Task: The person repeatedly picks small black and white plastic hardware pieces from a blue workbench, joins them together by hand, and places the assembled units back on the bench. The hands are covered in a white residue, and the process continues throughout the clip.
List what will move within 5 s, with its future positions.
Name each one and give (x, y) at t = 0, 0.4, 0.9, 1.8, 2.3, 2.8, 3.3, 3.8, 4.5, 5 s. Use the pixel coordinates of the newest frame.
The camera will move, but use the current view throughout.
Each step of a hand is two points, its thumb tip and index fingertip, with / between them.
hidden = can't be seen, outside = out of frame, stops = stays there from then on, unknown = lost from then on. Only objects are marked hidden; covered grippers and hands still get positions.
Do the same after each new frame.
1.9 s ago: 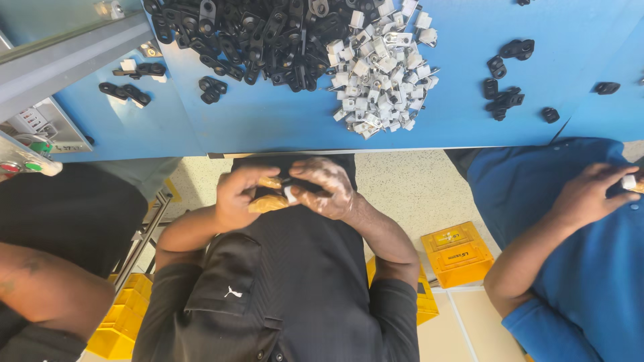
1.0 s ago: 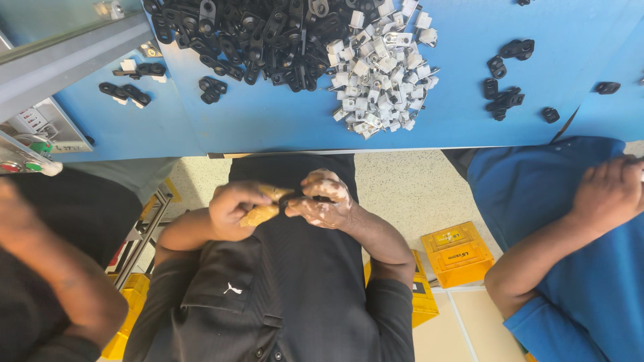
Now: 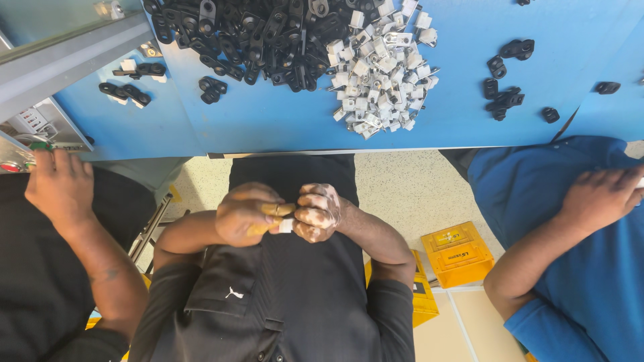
black plastic link piece: (288, 214) (281, 224) (279, 212) (270, 171) (106, 93) (102, 99) stops
white and metal clip: (286, 225) (288, 238) (286, 224) (277, 180) (121, 96) (114, 101) stops
black plastic link piece: hidden hidden hidden hidden hidden hidden hidden hidden (191, 102) (191, 82)
pile of black plastic pieces: (257, 38) (257, 38) (257, 38) (257, 38) (257, 38) (256, 38) (261, 41) (271, 43) stops
left hand: (283, 227)/(272, 217) (272, 241)/(281, 210) (270, 219)/(279, 199) (269, 177)/(265, 154) (169, 95)/(142, 80) (262, 102)/(253, 87) (205, 23)/outside (250, 84)/(235, 64) (199, 87)/(182, 65) (201, 69)/(193, 50)
right hand: (283, 227)/(296, 222) (281, 235)/(298, 227) (278, 234)/(297, 222) (272, 190)/(275, 165) (334, 121)/(341, 109) (326, 105)/(320, 98) (332, 113)/(325, 100) (327, 113)/(322, 101) (329, 116)/(319, 93) (338, 120)/(329, 116)

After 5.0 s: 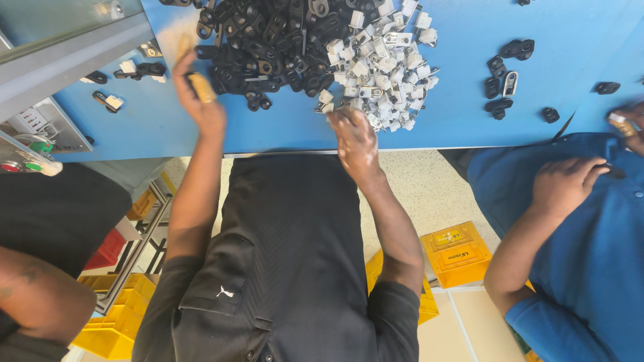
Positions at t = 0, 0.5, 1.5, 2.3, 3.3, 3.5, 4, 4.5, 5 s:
black plastic link piece: (192, 83) (213, 119) (253, 187) (269, 187) (265, 205) (260, 203) (258, 209) (261, 213) (152, 102)
white and metal clip: (333, 117) (304, 189) (259, 179) (280, 199) hidden hidden (261, 222) (266, 227) (164, 105)
left hand: (202, 71)/(193, 52) (245, 132)/(246, 128) (250, 174)/(262, 169) (270, 200)/(266, 170) (258, 223)/(244, 201) (245, 226)/(235, 211) (255, 223)/(242, 196) (245, 228)/(264, 187) (164, 108)/(153, 105)
right hand: (338, 121)/(330, 117) (311, 201)/(295, 180) (274, 196)/(270, 188) (284, 193)/(288, 191) (262, 222)/(272, 212) (258, 214)/(270, 206) (268, 211)/(270, 209) (267, 210)/(280, 221) (322, 127)/(318, 115)

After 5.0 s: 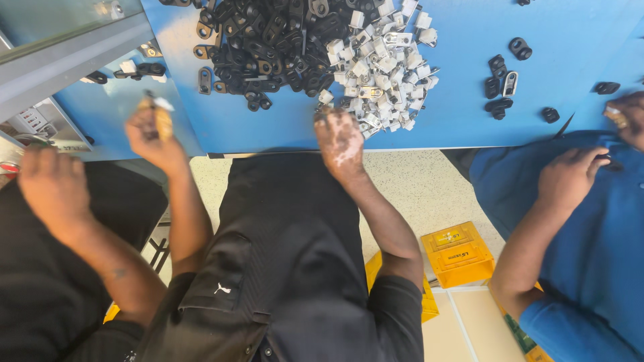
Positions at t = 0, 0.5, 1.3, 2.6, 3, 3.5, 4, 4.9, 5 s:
black plastic link piece: (152, 102) (147, 87) stops
white and metal clip: (164, 105) (155, 90) stops
black plastic link piece: (204, 80) (196, 83) (239, 163) (261, 187) (266, 200) (266, 207) (255, 209) (206, 123) (148, 103)
white and metal clip: (325, 109) (326, 105) (285, 200) (270, 197) (277, 211) (272, 215) (266, 220) (218, 121) (161, 103)
left hand: (164, 108)/(153, 105) (191, 100)/(192, 88) (226, 160)/(240, 149) (263, 194)/(254, 171) (261, 211)/(252, 192) (250, 227)/(236, 214) (259, 221)/(248, 195) (214, 126)/(200, 121) (155, 106)/(146, 107)
right hand: (322, 126)/(318, 114) (332, 117)/(325, 107) (285, 209)/(281, 195) (270, 195)/(280, 191) (275, 212)/(281, 205) (266, 210)/(279, 210) (264, 210)/(286, 214) (309, 141)/(304, 134) (321, 130)/(312, 125)

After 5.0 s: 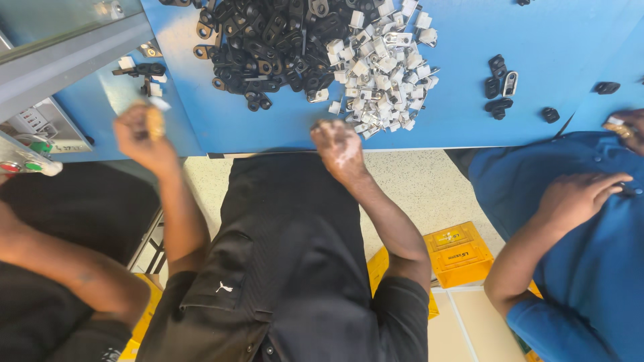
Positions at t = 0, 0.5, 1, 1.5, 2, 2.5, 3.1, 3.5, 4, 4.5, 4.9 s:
black plastic link piece: hidden hidden hidden (264, 117) (265, 127) (259, 114) (249, 132) (253, 151) (267, 170) (268, 171) (275, 168)
white and metal clip: (335, 108) (304, 156) (317, 188) (325, 195) (316, 162) (278, 135) (308, 125) (296, 140) (276, 172) (275, 173) (286, 174)
black plastic link piece: hidden hidden hidden hidden hidden (267, 120) (288, 112) hidden hidden hidden hidden
left hand: (154, 106)/(144, 108) (260, 102)/(246, 93) (257, 104)/(247, 93) (239, 116)/(235, 106) (264, 138)/(266, 120) (258, 116)/(253, 104) (249, 125)/(253, 118) (247, 144)/(254, 135) (252, 166)/(266, 155) (254, 165)/(267, 156) (263, 162)/(275, 151)
right hand: (320, 130)/(311, 125) (301, 164)/(306, 151) (310, 203)/(307, 185) (322, 203)/(314, 191) (314, 168)/(314, 158) (278, 135)/(275, 130) (293, 120)/(297, 116) (294, 145)/(291, 130) (281, 171)/(283, 169) (284, 172)/(283, 170) (292, 171)/(292, 170)

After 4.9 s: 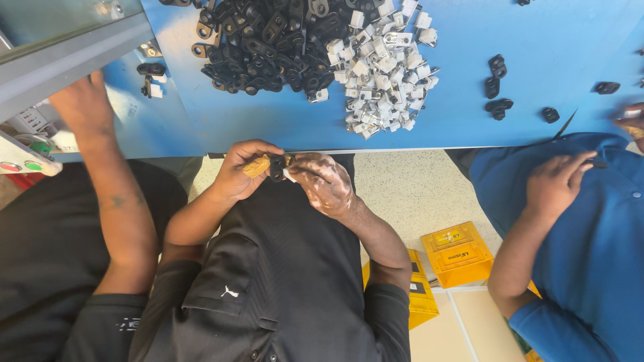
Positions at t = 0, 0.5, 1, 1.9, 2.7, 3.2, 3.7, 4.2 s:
black plastic link piece: (277, 168) (276, 168) (273, 169) (271, 167) (271, 167) (268, 168) (251, 165) (259, 183)
white and metal clip: (289, 175) (289, 176) (286, 176) (284, 175) (283, 175) (285, 175) (277, 175) (273, 180)
left hand: (264, 162)/(277, 151) (264, 163)/(276, 152) (262, 164)/(274, 154) (259, 161)/(272, 151) (260, 160)/(272, 150) (257, 163)/(268, 152) (245, 162)/(251, 149) (259, 177)/(265, 167)
right hand: (294, 172)/(294, 171) (293, 173)/(295, 171) (292, 173)/(293, 171) (289, 175)/(288, 170) (288, 174)/(290, 171) (291, 176)/(290, 171) (283, 178)/(281, 170) (279, 181)/(277, 174)

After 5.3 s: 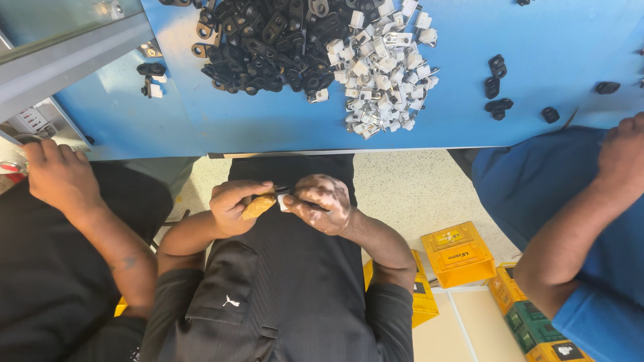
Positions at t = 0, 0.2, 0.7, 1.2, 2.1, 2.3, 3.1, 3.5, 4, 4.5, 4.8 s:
black plastic link piece: (279, 191) (273, 193) (283, 207) (270, 210) (264, 208) (270, 208) (271, 185) (271, 169) (252, 157) (258, 176) (254, 185)
white and metal clip: (284, 202) (281, 207) (295, 213) (285, 215) (268, 220) (269, 219) (277, 198) (274, 179) (258, 161) (264, 185) (262, 194)
left hand: (272, 203)/(266, 182) (274, 211)/(269, 184) (275, 209)/(270, 199) (266, 230)/(250, 206) (262, 215)/(251, 205) (265, 221)/(257, 204) (268, 195)/(265, 173) (265, 175)/(263, 161) (246, 157)/(250, 151) (253, 183)/(254, 172) (256, 196)/(253, 177)
right hand: (281, 198)/(292, 209) (285, 199)/(290, 209) (287, 217)/(305, 209) (272, 228)/(269, 220) (263, 219)/(281, 213) (271, 213)/(282, 219) (274, 201)/(282, 189) (269, 186)/(276, 170) (269, 178)/(266, 152) (269, 181)/(272, 175) (267, 189)/(272, 186)

